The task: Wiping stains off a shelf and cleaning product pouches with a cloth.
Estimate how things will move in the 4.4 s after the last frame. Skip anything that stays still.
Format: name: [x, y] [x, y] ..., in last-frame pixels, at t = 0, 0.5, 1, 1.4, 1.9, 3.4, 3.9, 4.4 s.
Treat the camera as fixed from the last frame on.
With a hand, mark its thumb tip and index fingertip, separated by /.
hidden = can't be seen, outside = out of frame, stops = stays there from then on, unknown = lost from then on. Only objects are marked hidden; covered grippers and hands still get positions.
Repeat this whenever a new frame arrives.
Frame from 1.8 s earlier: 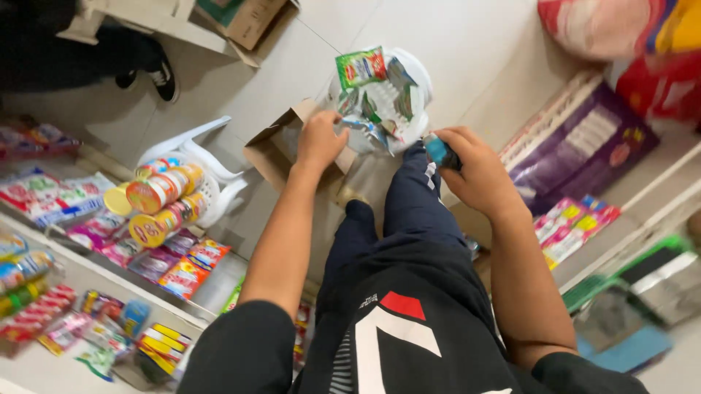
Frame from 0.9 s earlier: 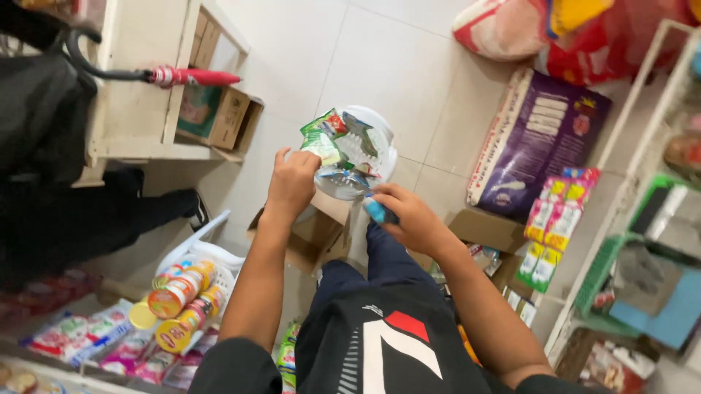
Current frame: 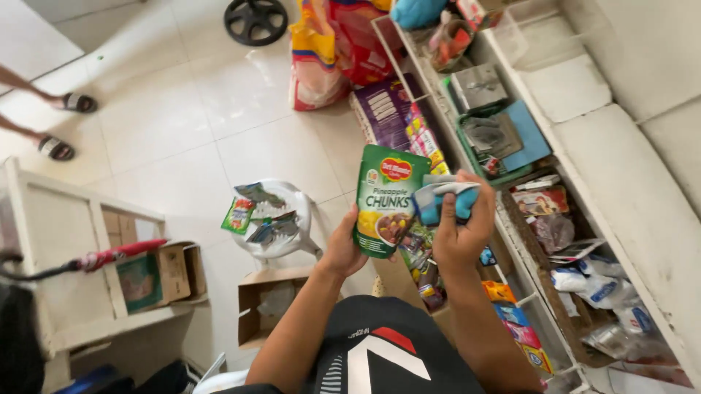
blue and grey cloth: [446, 200] [518, 231] [543, 185] [518, 161] [553, 148] [577, 195] [440, 151] [483, 164]
green Del Monte pineapple chunks pouch: [388, 200] [498, 214] [520, 195] [518, 175] [517, 166] [525, 161] [515, 182] [516, 187]
left hand: [350, 200]/[392, 205] [459, 194]/[493, 220] [499, 158]/[523, 195] [505, 129]/[521, 176] [507, 126]/[527, 164] [525, 164]/[529, 152] [492, 123]/[527, 162] [480, 119]/[505, 178]
right hand: [445, 193]/[455, 177] [506, 246]/[499, 220] [523, 198]/[543, 169] [507, 169]/[536, 149] [521, 174]/[568, 136] [593, 207]/[597, 180] [437, 181]/[460, 146] [472, 183]/[489, 148]

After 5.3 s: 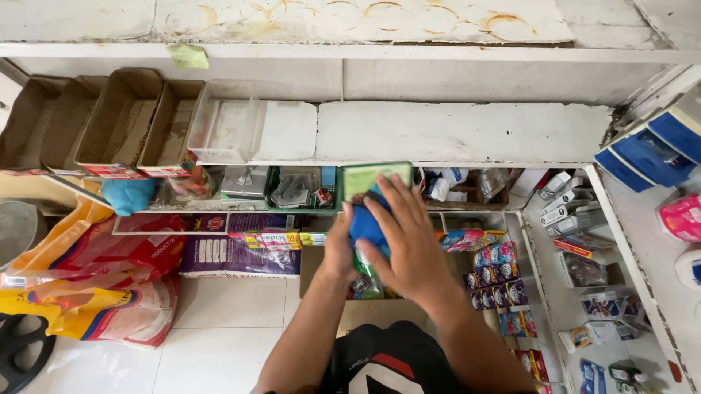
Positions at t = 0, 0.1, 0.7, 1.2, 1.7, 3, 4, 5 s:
blue and grey cloth: [369, 223] [363, 232] [375, 237] [394, 200] [374, 232] [367, 230] [77, 192] outside
green Del Monte pineapple chunks pouch: [375, 213] [359, 200] [353, 196] [401, 247] [365, 218] [301, 232] [30, 176] outside
left hand: [344, 195]/[365, 210] [316, 192]/[358, 185] [315, 181]/[351, 180] [367, 207]/[388, 195] [351, 212]/[359, 179] [292, 253]/[265, 238] [97, 218]/outside outside
right hand: [356, 240]/[362, 199] [357, 257]/[372, 209] [377, 246]/[392, 203] [386, 191]/[393, 179] [361, 252]/[374, 211] [345, 213]/[359, 227] [43, 181]/[61, 181] outside

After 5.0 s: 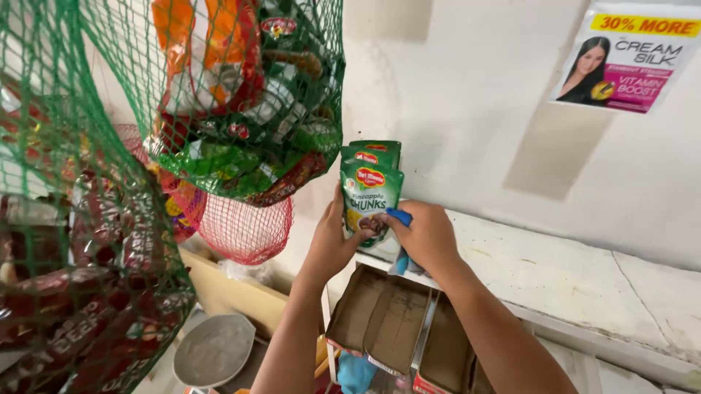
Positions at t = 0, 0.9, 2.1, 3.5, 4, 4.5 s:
blue and grey cloth: [401, 235] [386, 221] [385, 217] [398, 220] [427, 240] outside
green Del Monte pineapple chunks pouch: [370, 201] [358, 189] [357, 182] [358, 186] [364, 185] hidden
left hand: [373, 234]/[337, 183] [362, 217]/[328, 173] [358, 222]/[332, 179] [358, 230]/[337, 189] [360, 235]/[319, 185] outside
right hand: [386, 219]/[396, 221] [374, 203]/[387, 208] [376, 201]/[381, 196] [388, 207]/[392, 198] [422, 241]/[423, 222] outside

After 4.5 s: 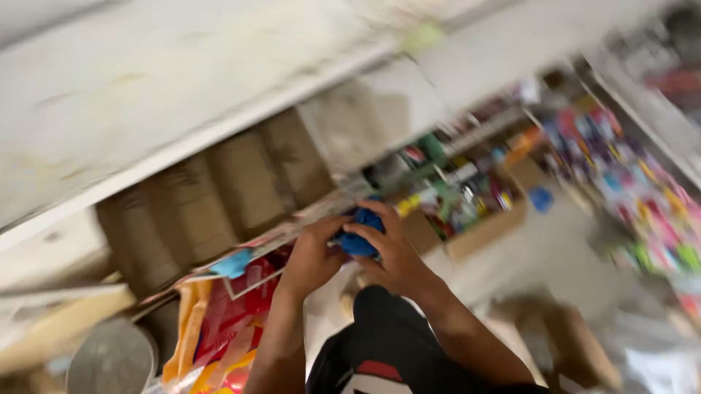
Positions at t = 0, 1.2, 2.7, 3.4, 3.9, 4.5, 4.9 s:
blue and grey cloth: [360, 232] [667, 256] [572, 344] [619, 388] outside outside outside
blue and white Coco Mama pouch: hidden hidden [561, 313] [598, 363] outside outside [634, 370]
left hand: [343, 250]/[359, 223] [608, 246]/[613, 236] [578, 328]/[577, 321] [588, 371]/[581, 350] outside outside/[607, 343] [558, 381]/[613, 358]
right hand: [354, 252]/[345, 225] [653, 250]/[664, 251] [567, 338]/[571, 336] [617, 384]/[616, 380] outside outside/[663, 380] outside

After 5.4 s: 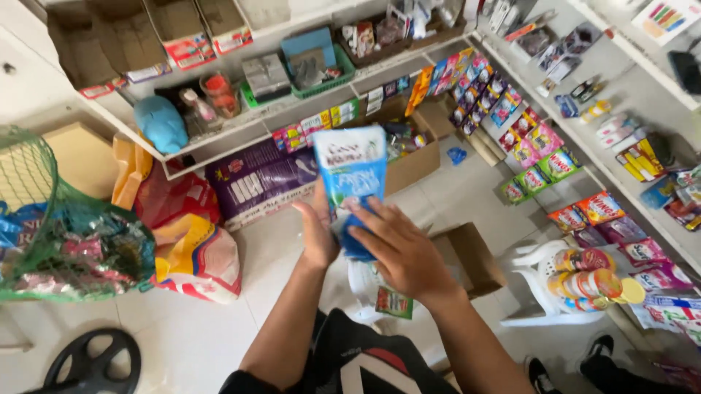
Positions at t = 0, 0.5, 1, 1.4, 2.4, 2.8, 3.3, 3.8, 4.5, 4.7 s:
blue and grey cloth: [357, 236] [411, 217] [417, 205] [434, 206] [478, 204] [514, 231] [479, 250] [505, 234] [494, 237] [487, 239]
blue and white Coco Mama pouch: [353, 186] [389, 208] [408, 218] [432, 212] [495, 206] [485, 210] [468, 219] [482, 219] [454, 196] [454, 198]
left hand: [291, 202]/[327, 162] [322, 221]/[366, 183] [348, 229]/[391, 184] [371, 222]/[417, 185] [442, 203]/[480, 174] [484, 217]/[467, 198] [444, 204]/[470, 207] [469, 216]/[482, 197] [442, 198]/[436, 178] [444, 197]/[448, 185]
right hand: [366, 260]/[348, 227] [393, 268]/[367, 233] [429, 227]/[408, 196] [440, 233]/[430, 196] [473, 240]/[479, 200] [521, 234]/[516, 220] [458, 270]/[487, 230] [486, 241]/[519, 212] [499, 227]/[486, 238] [496, 217]/[483, 229]

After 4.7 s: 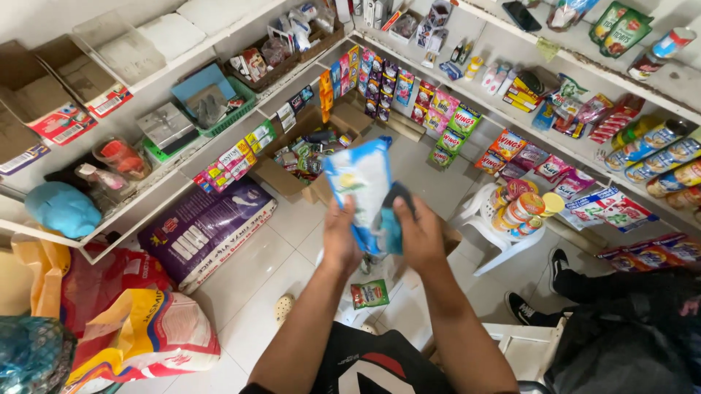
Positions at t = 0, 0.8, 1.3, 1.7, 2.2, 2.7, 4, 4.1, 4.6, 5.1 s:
blue and grey cloth: [393, 220] [369, 225] [356, 232] [355, 229] [358, 218] [290, 295] outside outside outside outside
blue and white Coco Mama pouch: [360, 195] [362, 224] [351, 217] [356, 221] [351, 230] [250, 252] outside outside outside outside
left hand: [349, 198]/[352, 186] [316, 193]/[369, 192] [319, 186]/[356, 197] [330, 199]/[362, 209] [331, 214]/[353, 222] [211, 242]/[232, 237] outside [12, 269]/outside outside outside
right hand: [391, 198]/[388, 213] [367, 211]/[376, 181] [356, 221]/[362, 180] [357, 195]/[366, 155] [355, 202]/[364, 163] [285, 285]/[285, 270] outside outside outside outside

